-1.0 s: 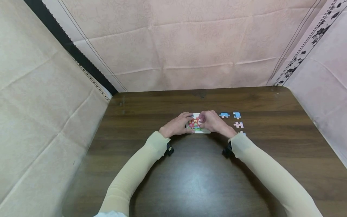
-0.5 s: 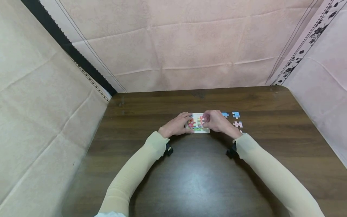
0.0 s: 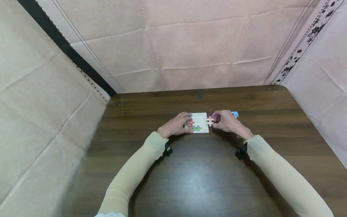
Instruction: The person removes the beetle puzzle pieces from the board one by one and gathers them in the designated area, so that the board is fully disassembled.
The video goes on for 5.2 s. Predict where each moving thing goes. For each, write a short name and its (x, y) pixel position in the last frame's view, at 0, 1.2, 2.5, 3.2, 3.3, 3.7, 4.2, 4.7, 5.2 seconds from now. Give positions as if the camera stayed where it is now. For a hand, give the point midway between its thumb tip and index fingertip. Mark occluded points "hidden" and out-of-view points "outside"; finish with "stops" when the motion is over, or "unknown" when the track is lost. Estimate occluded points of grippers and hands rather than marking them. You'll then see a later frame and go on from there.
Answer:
red and yellow center puzzle piece: (210, 121) (225, 123) hidden (224, 122) stops
green edge puzzle piece: (197, 128) (197, 128) (197, 128) (196, 129) (196, 129) (197, 128) (197, 128) (200, 128) (213, 128)
right hand: (211, 123) (226, 124) (211, 124) (197, 129) (197, 129) (197, 129) (197, 128) (201, 128) (214, 130)

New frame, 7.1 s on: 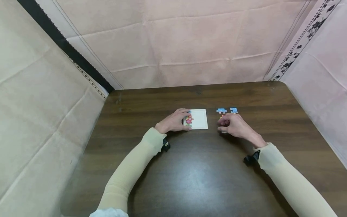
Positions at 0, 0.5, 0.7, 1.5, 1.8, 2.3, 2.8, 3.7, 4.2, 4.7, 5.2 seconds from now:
blue corner puzzle piece: (190, 112) (189, 112) (189, 113) (187, 113) (188, 113) (189, 113) (192, 112) (209, 110) stops
right hand: (217, 126) (196, 119) (191, 117) (188, 116) (189, 116) (189, 113) (192, 112) (210, 110) (212, 111) (211, 112) (208, 109)

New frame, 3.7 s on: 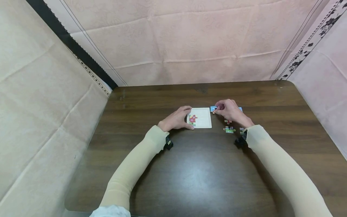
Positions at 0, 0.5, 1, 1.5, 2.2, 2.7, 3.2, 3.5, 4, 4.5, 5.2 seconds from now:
red and yellow edge puzzle piece: (192, 118) (192, 118) (192, 118) (192, 118) (192, 118) (194, 117) (193, 116) (194, 116) (202, 116) (212, 116) (217, 119)
right hand: (214, 109) (216, 111) (215, 111) (213, 108) (193, 117) (193, 118) (193, 117) (192, 118) (201, 117) (213, 118) (217, 120)

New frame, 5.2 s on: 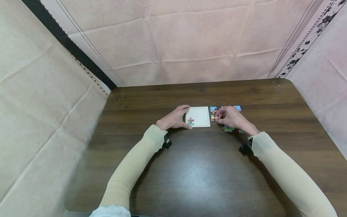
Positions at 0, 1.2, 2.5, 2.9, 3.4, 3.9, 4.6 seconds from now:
pink and green corner puzzle piece: (191, 122) (191, 122) (191, 122) (191, 121) (197, 122) (209, 123) (215, 127)
right hand: (216, 119) (203, 120) (191, 123) (191, 123) (199, 123) (210, 125) (216, 129)

